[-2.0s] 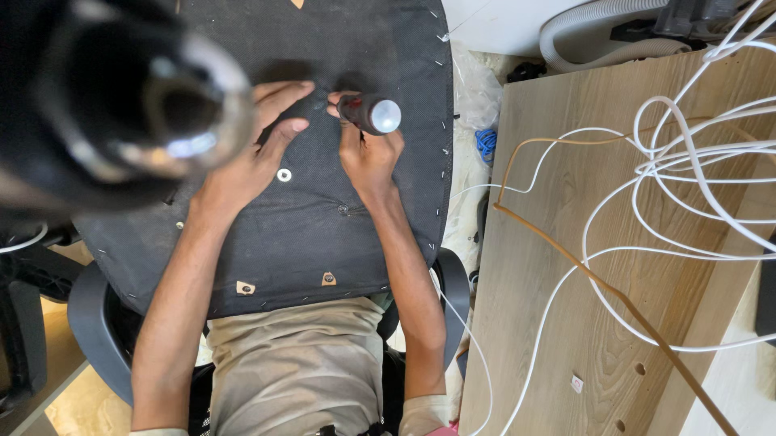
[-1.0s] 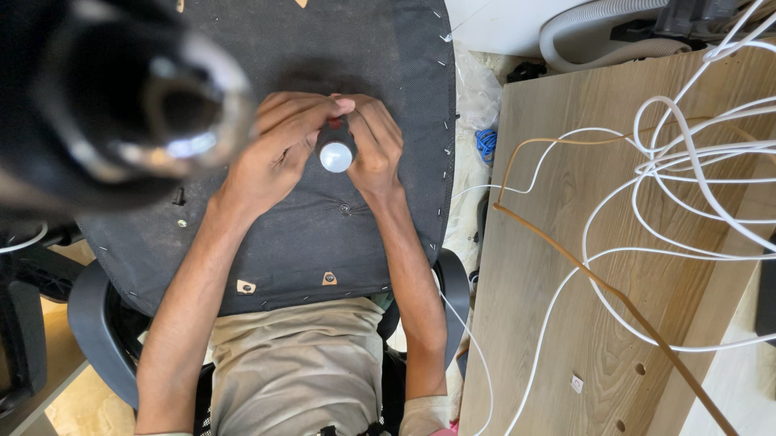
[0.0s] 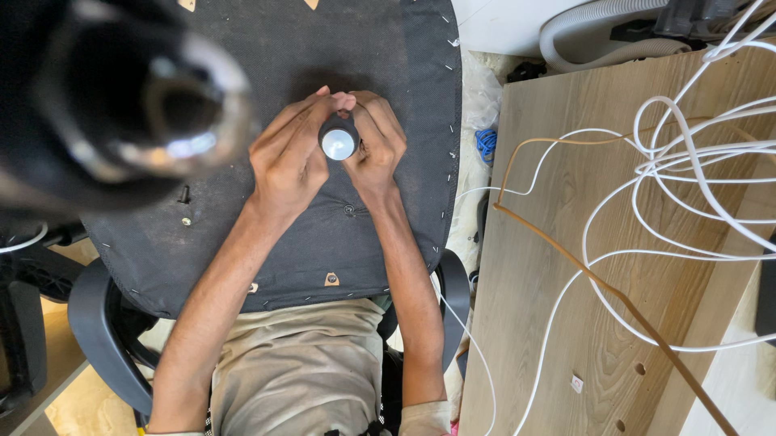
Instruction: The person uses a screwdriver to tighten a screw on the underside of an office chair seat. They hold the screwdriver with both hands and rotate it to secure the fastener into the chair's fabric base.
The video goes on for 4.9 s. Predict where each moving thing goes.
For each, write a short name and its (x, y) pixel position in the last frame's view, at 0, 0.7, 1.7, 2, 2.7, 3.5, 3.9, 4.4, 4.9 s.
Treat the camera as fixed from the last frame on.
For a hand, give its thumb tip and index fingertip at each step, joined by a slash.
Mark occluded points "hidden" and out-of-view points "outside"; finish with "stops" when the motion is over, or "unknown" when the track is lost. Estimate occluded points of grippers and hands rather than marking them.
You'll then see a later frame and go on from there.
black and red screwdriver with silver cap: (338, 136) (356, 127) (372, 135) (362, 136) (361, 135) (348, 130) (348, 132) (355, 139) (355, 143)
left hand: (327, 118)/(336, 100) (338, 110)/(355, 91) (351, 139)/(368, 102) (340, 130)/(360, 99) (345, 129)/(359, 100) (352, 125)/(350, 96) (333, 129)/(353, 97) (343, 130)/(351, 106) (341, 137)/(361, 104)
right hand: (335, 109)/(342, 103) (346, 113)/(353, 103) (350, 123)/(360, 105) (348, 115)/(350, 108) (348, 120)/(349, 103) (339, 113)/(345, 101) (346, 112)/(349, 101) (345, 115)/(352, 104) (353, 120)/(356, 103)

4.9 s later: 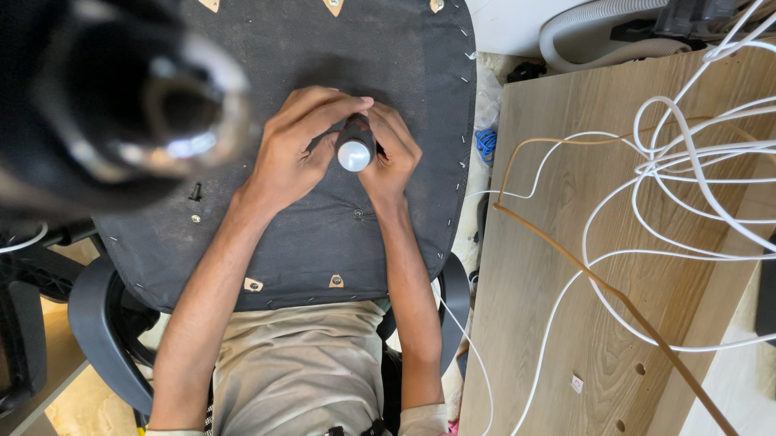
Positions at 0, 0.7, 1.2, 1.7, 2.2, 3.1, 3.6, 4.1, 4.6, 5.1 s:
black and red screwdriver with silver cap: (355, 143) (381, 147) (407, 166) (410, 166) (394, 153) (379, 144) (393, 164) (390, 175) (394, 177) (399, 173)
left hand: (342, 137)/(362, 105) (364, 147)/(378, 112) (385, 164)/(407, 122) (389, 164)/(395, 131) (379, 146)/(385, 121) (376, 139)/(383, 117) (367, 150)/(394, 127) (373, 164)/(402, 132) (378, 156)/(376, 135) (377, 157)/(400, 131)
right hand: (354, 120)/(357, 103) (372, 128)/(373, 114) (377, 144)/(386, 124) (380, 140)/(393, 125) (371, 133)/(384, 114) (372, 126)/(382, 116) (378, 138)/(383, 119) (374, 130)/(378, 121) (375, 133)/(375, 123) (371, 132)/(379, 109)

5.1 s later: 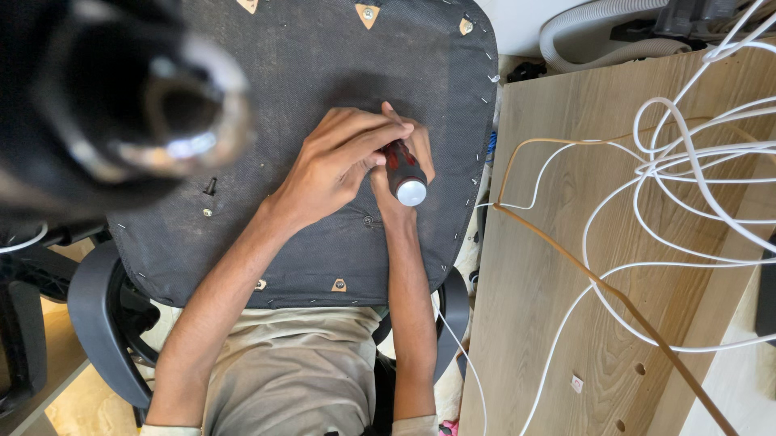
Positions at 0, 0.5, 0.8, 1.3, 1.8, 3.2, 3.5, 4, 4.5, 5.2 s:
black and red screwdriver with silver cap: (404, 173) (387, 161) (384, 154) (394, 165) (411, 156) (411, 167) (386, 159) (333, 158) (308, 136) (275, 137)
left hand: (382, 157)/(406, 131) (373, 155)/(395, 122) (374, 147)/(382, 119) (386, 152)/(405, 128) (383, 152)/(400, 127) (392, 154)/(407, 130) (376, 149)/(383, 126) (347, 147)/(349, 118) (316, 128)/(321, 93) (303, 130)/(296, 89)
right hand: (377, 133)/(384, 110) (379, 137)/(387, 120) (370, 133)/(380, 119) (372, 133)/(384, 119) (390, 139)/(393, 128) (388, 138)/(395, 124) (376, 132)/(385, 115) (361, 123)/(350, 106) (325, 107)/(322, 96) (302, 103)/(296, 90)

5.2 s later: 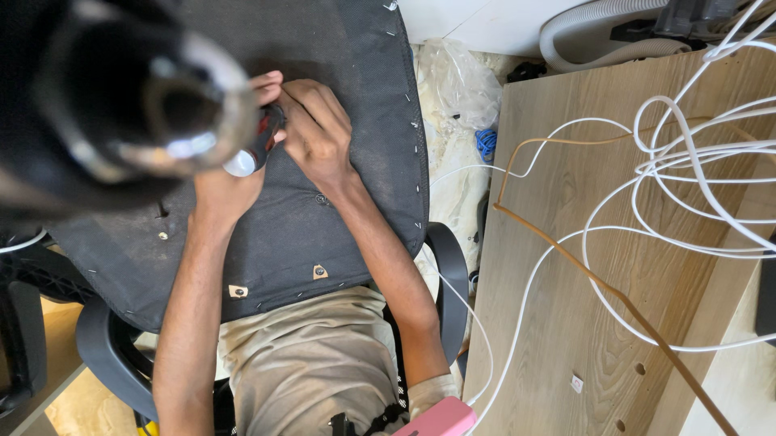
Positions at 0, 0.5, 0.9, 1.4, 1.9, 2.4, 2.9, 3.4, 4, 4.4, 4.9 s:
black and red screwdriver with silver cap: (257, 140) (271, 132) (288, 135) (330, 142) (339, 136) (349, 138) (327, 147) (338, 140) (360, 134) (363, 148) (357, 140)
left hand: (286, 133)/(275, 90) (301, 121)/(276, 94) (290, 127)/(300, 96) (337, 130)/(342, 107) (343, 130)/(340, 107) (336, 137)/(351, 107) (336, 137)/(347, 106) (334, 135)/(338, 107) (342, 140)/(349, 100) (354, 151)/(355, 109) (346, 141)/(358, 106)
right hand: (284, 104)/(277, 90) (288, 107)/(288, 92) (326, 111)/(311, 99) (338, 115)/(340, 105) (346, 119)/(351, 103) (341, 116)/(344, 106) (333, 119)/(334, 108) (329, 119)/(336, 103) (346, 116)/(351, 103) (340, 118)/(343, 110) (341, 115)/(342, 98)

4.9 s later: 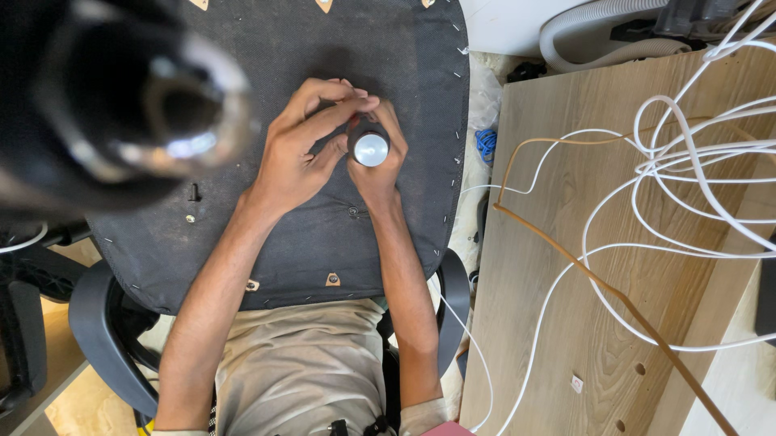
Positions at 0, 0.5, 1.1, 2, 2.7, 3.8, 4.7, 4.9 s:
black and red screwdriver with silver cap: (366, 139) (340, 144) (355, 143) (359, 150) (352, 141) (372, 145) (327, 162) (303, 153)
left hand: (356, 139)/(370, 105) (360, 140)/(363, 104) (354, 131)/(352, 106) (346, 147)/(358, 115) (355, 126)/(368, 95) (358, 141)/(358, 110) (310, 156)/(329, 125) (316, 140)/(318, 112)
right hand: (351, 115)/(352, 98) (353, 116)/(354, 106) (348, 116)/(355, 103) (344, 126)/(359, 113) (343, 117)/(354, 103) (353, 121)/(352, 108) (331, 117)/(319, 104) (336, 113)/(309, 95)

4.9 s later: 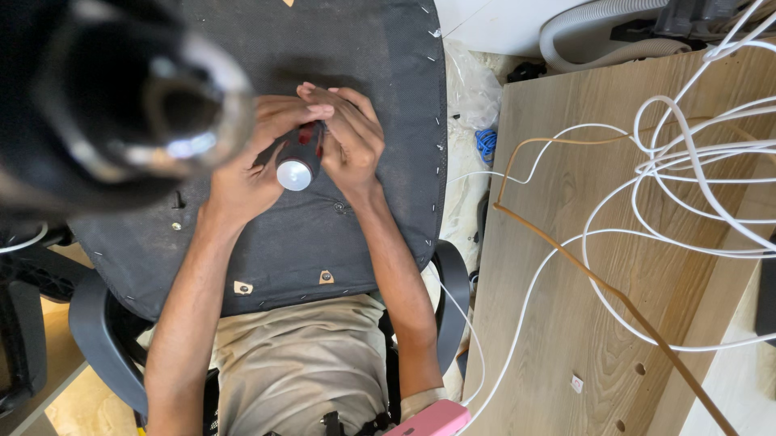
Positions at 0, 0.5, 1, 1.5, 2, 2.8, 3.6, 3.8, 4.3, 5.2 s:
black and red screwdriver with silver cap: (301, 154) (267, 91) (281, 103) (280, 120) (293, 122) (291, 123) (290, 133) (288, 128) (282, 127) (288, 138)
left hand: (313, 141)/(315, 113) (276, 106)/(253, 66) (284, 121)/(273, 72) (295, 116)/(280, 76) (304, 114)/(300, 86) (303, 120)/(308, 88) (299, 130)/(306, 91) (301, 118)/(303, 91) (314, 126)/(285, 94) (317, 128)/(293, 103)
right hand: (334, 113)/(306, 95) (291, 97)/(291, 77) (308, 88)/(294, 80) (306, 91)/(302, 85) (322, 93)/(308, 85) (325, 97)/(313, 88) (321, 98)/(316, 95) (319, 100)/(310, 89) (312, 99)/(311, 91) (316, 110)/(308, 95)

